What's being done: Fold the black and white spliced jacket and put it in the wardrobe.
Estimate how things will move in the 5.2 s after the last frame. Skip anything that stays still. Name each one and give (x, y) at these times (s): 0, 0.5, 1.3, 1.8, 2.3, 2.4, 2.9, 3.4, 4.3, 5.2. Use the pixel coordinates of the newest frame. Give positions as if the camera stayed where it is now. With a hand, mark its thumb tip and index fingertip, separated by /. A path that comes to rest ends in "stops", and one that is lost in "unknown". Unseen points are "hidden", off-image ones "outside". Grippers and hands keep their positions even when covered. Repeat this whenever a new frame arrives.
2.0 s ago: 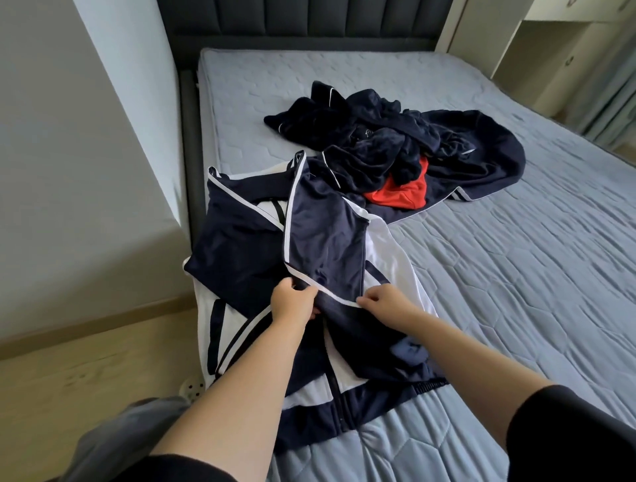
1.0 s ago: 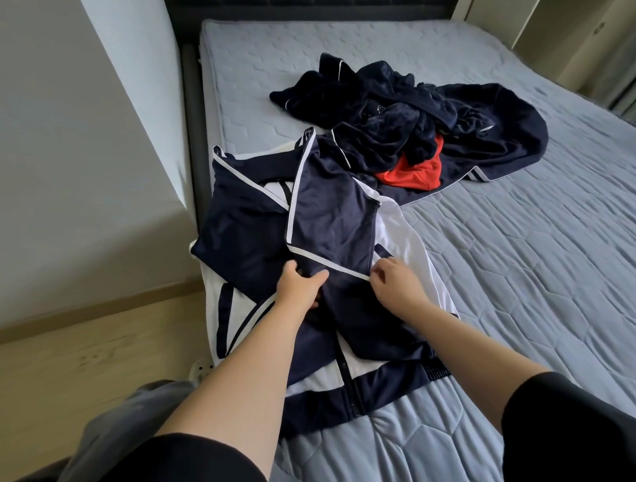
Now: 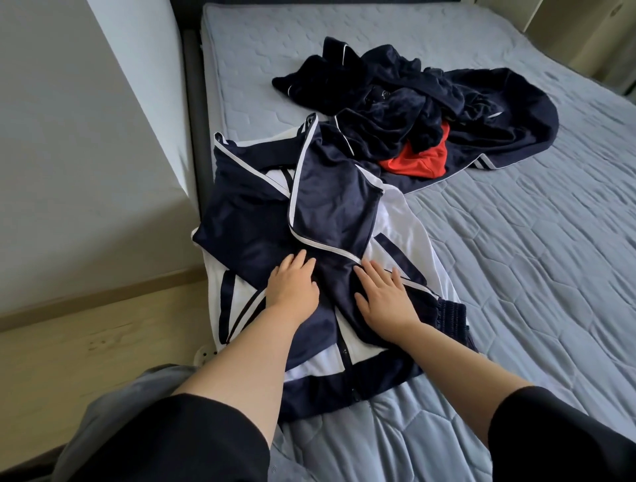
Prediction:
black and white spliced jacket: (323, 263) (324, 264) (322, 265) (322, 266) (320, 266) (319, 266) (313, 265) (306, 239) (321, 260) (326, 278)
left hand: (312, 278)/(313, 253) (310, 247)/(308, 268) (333, 303)/(335, 269) (287, 298)/(282, 263) (259, 315)/(242, 291) (258, 306)/(243, 283) (259, 234)/(263, 219) (223, 161)/(214, 154) (236, 198)/(238, 195) (250, 251)/(243, 251)
right hand: (357, 290)/(357, 261) (353, 295)/(356, 262) (357, 295)/(365, 263) (354, 289)/(362, 257) (310, 327)/(307, 286) (310, 327)/(306, 286) (315, 244)/(315, 218) (314, 136)/(324, 122) (353, 169)/(350, 151) (374, 237)/(375, 237)

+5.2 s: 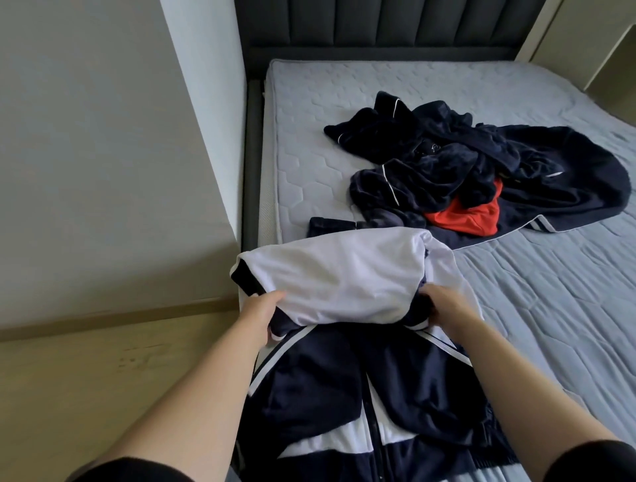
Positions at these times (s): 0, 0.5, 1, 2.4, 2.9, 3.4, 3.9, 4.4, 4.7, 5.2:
black and white spliced jacket: (360, 333) (357, 336) (356, 329) (354, 301) (359, 317) (361, 343) (358, 341) (353, 343) (366, 343) (365, 346)
left hand: (285, 294)/(278, 293) (270, 266)/(271, 273) (248, 273)/(247, 271) (278, 223)/(285, 218) (268, 327)/(291, 309) (323, 397)/(300, 393) (318, 328)/(313, 293) (289, 317)/(285, 287) (237, 297)/(242, 315) (215, 301)/(215, 318)
right hand: (416, 295)/(418, 296) (416, 247)/(414, 259) (422, 236)/(418, 244) (398, 213)/(399, 217) (447, 301)/(427, 275) (438, 396)/(432, 378) (411, 307)/(418, 283) (329, 296)/(338, 268) (324, 311)/(332, 284) (323, 313)/(331, 285)

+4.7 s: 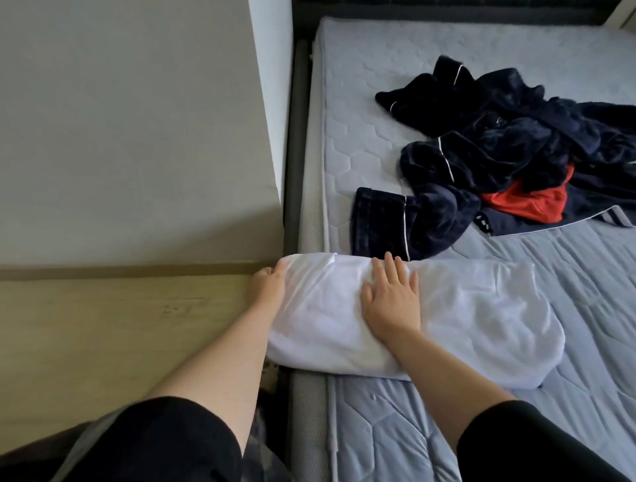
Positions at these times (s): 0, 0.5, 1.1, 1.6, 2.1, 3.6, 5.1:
black and white spliced jacket: (407, 318) (405, 321) (408, 320) (404, 320) (402, 339) (399, 317) (405, 311)
left hand: (282, 259)/(285, 277) (259, 261)/(258, 278) (285, 246)/(273, 268) (364, 275)/(361, 251) (325, 305)/(335, 279) (382, 328)/(383, 290) (318, 250)/(323, 260)
right hand: (368, 282)/(377, 256) (366, 284)/(376, 258) (366, 286)/(375, 259) (382, 272)/(387, 254) (452, 310)/(444, 285) (422, 314)/(427, 285) (369, 270)/(345, 271)

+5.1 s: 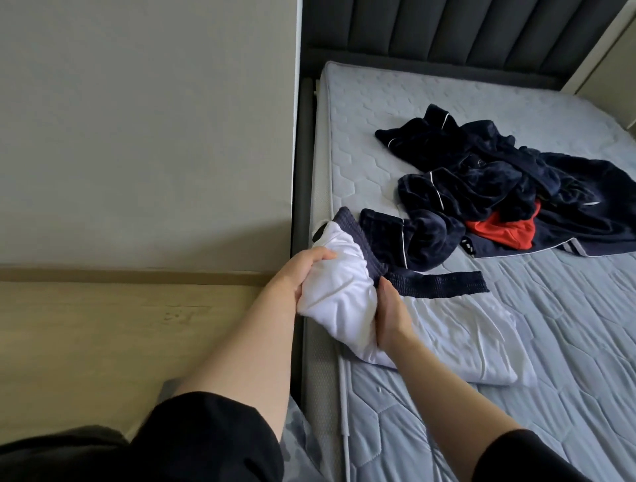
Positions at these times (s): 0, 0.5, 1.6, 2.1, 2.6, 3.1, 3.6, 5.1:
black and white spliced jacket: (407, 313) (393, 315) (406, 322) (392, 308) (380, 332) stops
left hand: (337, 257)/(339, 267) (382, 237)/(388, 237) (410, 327)/(406, 296) (374, 259)/(369, 228) (378, 317)/(370, 284) (386, 321)/(382, 287) (382, 319)/(376, 287) (387, 322)/(381, 288)
right hand: (376, 278)/(353, 279) (412, 272)/(391, 281) (434, 324)/(440, 331) (413, 304)/(406, 300) (399, 301)/(397, 274) (431, 301)/(425, 302) (412, 287)/(407, 285) (408, 317)/(438, 307)

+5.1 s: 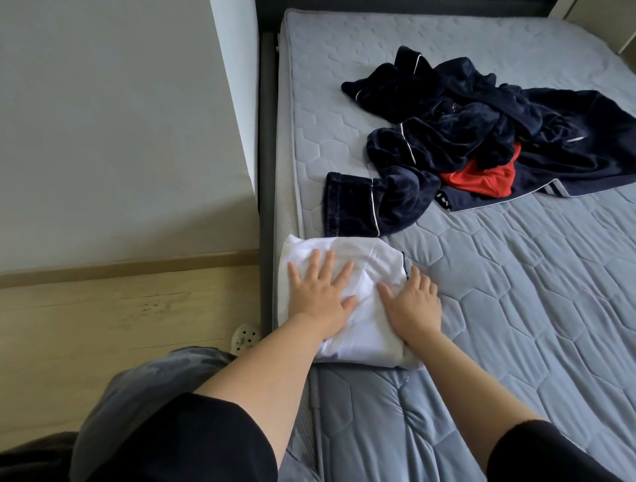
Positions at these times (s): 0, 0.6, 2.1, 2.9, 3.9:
black and white spliced jacket: (353, 301) (352, 300) outside hidden hidden
left hand: (356, 290)/(349, 255) (356, 289)/(351, 255) outside unknown
right hand: (378, 283)/(410, 268) (375, 288)/(382, 292) outside unknown

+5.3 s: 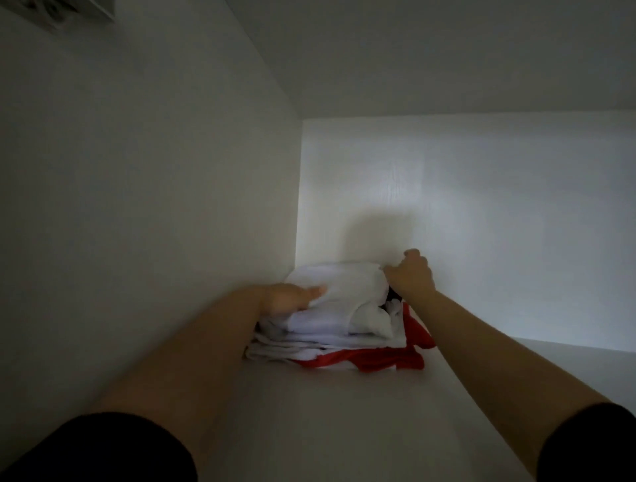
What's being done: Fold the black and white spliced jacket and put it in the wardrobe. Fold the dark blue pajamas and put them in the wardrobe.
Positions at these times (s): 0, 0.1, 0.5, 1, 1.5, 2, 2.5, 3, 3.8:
black and white spliced jacket: (338, 296) (335, 300) (334, 306) (381, 355) (381, 355) (381, 355) hidden hidden hidden
left hand: (328, 303)/(308, 314) (323, 268)/(315, 287) (324, 302)/(316, 288) (390, 296)/(380, 242) unknown
right hand: (384, 267)/(401, 260) (366, 248)/(377, 234) (350, 293)/(353, 300) (440, 281)/(445, 248) unknown

